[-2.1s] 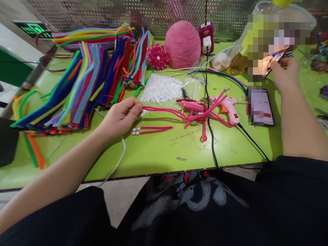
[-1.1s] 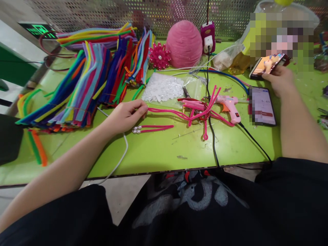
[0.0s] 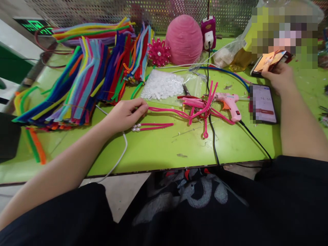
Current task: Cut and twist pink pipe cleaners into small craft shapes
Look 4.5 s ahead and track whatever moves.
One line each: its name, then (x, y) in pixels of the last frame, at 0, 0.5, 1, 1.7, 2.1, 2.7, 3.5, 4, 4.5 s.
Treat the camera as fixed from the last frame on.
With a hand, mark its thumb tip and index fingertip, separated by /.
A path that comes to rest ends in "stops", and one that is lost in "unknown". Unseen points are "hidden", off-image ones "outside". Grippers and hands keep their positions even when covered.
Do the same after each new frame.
bunch of long pink pipe cleaners: (185, 115) (185, 115) (185, 114) (176, 107) (169, 105) (156, 118) (179, 123) (189, 123) (193, 116)
left hand: (148, 108)/(144, 115) (148, 108)/(144, 115) (143, 105)/(142, 111) (124, 105)/(119, 114) (104, 107)/(102, 109) (98, 130)/(93, 126) (137, 134)/(133, 136) (183, 127)/(181, 119) (182, 120)/(182, 123)
right hand: (260, 75)/(264, 68) (259, 76)/(264, 67) (276, 23)/(274, 1) (177, 111)/(183, 117) (190, 107)/(198, 117) (206, 114)/(203, 119) (218, 131)/(223, 131) (195, 125)/(196, 120) (196, 120)/(196, 122)

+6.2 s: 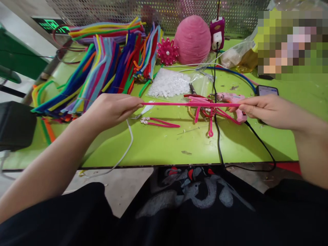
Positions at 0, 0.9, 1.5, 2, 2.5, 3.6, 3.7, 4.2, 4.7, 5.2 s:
bunch of long pink pipe cleaners: (190, 105) (186, 110) (204, 43) (201, 57) (200, 61) (196, 58) (196, 59) (179, 60) (179, 68) (182, 66)
left hand: (138, 106)/(143, 106) (183, 113)/(181, 113) (201, 48)/(199, 50) (196, 60)/(194, 61) (200, 46)/(186, 66) (195, 56)/(183, 59) (190, 56)/(179, 60) (146, 60)/(145, 69) (139, 69)/(134, 82) (134, 71)/(128, 77)
right hand: (236, 107)/(237, 118) (189, 112)/(191, 114) (205, 54)/(209, 51) (204, 58)/(207, 65) (192, 69)/(206, 69) (197, 64)/(212, 67) (200, 63)/(213, 67) (204, 63)/(215, 68) (225, 70)/(227, 77) (236, 69)/(236, 70)

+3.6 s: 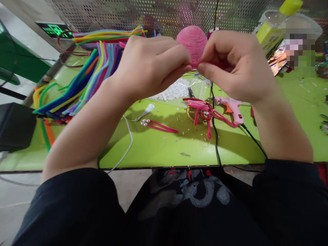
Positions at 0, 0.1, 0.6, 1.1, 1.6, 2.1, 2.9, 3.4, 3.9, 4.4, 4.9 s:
bunch of long pink pipe cleaners: (195, 65) (195, 66) (179, 66) (179, 74) (182, 71) (185, 90) (181, 97) (178, 104) (178, 107) (177, 115) (174, 103)
left hand: (194, 64)/(183, 65) (189, 63)/(180, 67) (149, 67)/(147, 74) (142, 74)/(136, 86) (137, 76)/(130, 81) unknown
right hand: (196, 71)/(210, 73) (199, 70)/(210, 74) (202, 70)/(212, 75) (222, 76)/(224, 83) (233, 75)/(232, 76) (227, 94)/(231, 96) (222, 101)/(222, 95) (185, 106)/(186, 110) (187, 108)/(186, 111) (184, 113)/(186, 115) (190, 103)/(191, 107)

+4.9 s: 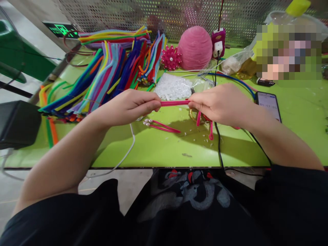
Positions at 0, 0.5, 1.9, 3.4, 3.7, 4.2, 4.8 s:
bunch of long pink pipe cleaners: (177, 103) (180, 97) (198, 95) (186, 112) (186, 109) (186, 115) (192, 130)
left hand: (160, 105)/(154, 113) (158, 98)/(144, 110) (159, 97)/(161, 89) (177, 113)/(172, 116) (175, 107)/(172, 111) (184, 116)/(179, 121) (193, 131)/(191, 130)
right hand: (193, 104)/(194, 107) (198, 98)/(201, 105) (203, 96)/(202, 104) (215, 108)/(211, 108) (218, 106)/(215, 107) (216, 101)/(210, 105) (188, 134)/(196, 134)

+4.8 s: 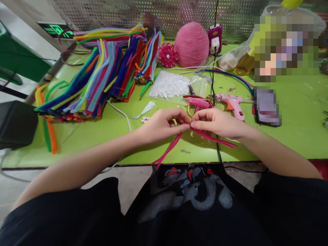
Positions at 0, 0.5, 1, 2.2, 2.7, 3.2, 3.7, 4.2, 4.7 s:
bunch of long pink pipe cleaners: (190, 126) (188, 121) (189, 118) (190, 126) (192, 128) (192, 128) (190, 126) (189, 124) (190, 123)
left hand: (191, 127)/(189, 126) (182, 122)/(185, 122) (184, 123)/(185, 120) (185, 126)/(185, 129) (188, 135)/(187, 135) (188, 135)/(187, 135) (188, 132)/(187, 132) (185, 132)/(186, 132) (184, 128)/(186, 128)
right hand: (185, 129)/(194, 130) (186, 128)/(193, 125) (191, 123)/(196, 122) (188, 136)/(193, 130) (188, 136)/(197, 136) (185, 134)/(197, 135) (185, 129)/(199, 133) (183, 127)/(197, 126) (184, 129)/(191, 127)

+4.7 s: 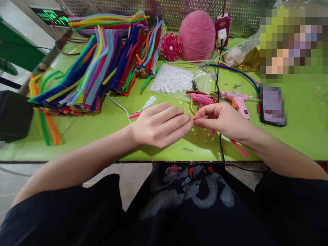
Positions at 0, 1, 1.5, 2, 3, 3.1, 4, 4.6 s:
bunch of long pink pipe cleaners: (194, 120) (193, 119) (189, 121) (188, 118) (181, 101) (181, 98) (173, 80) (174, 85)
left hand: (188, 125)/(189, 126) (190, 121)/(190, 125) (189, 125)/(185, 130) (190, 125)/(183, 129) (184, 103)/(178, 108) (183, 100)/(179, 105) (180, 83)/(169, 87) (183, 93)/(173, 90)
right hand: (188, 126)/(194, 124) (198, 120)/(194, 123) (189, 127)/(198, 127) (193, 127)/(197, 124) (183, 96)/(183, 103) (183, 95)/(181, 102) (175, 84)/(178, 85) (174, 81)/(182, 85)

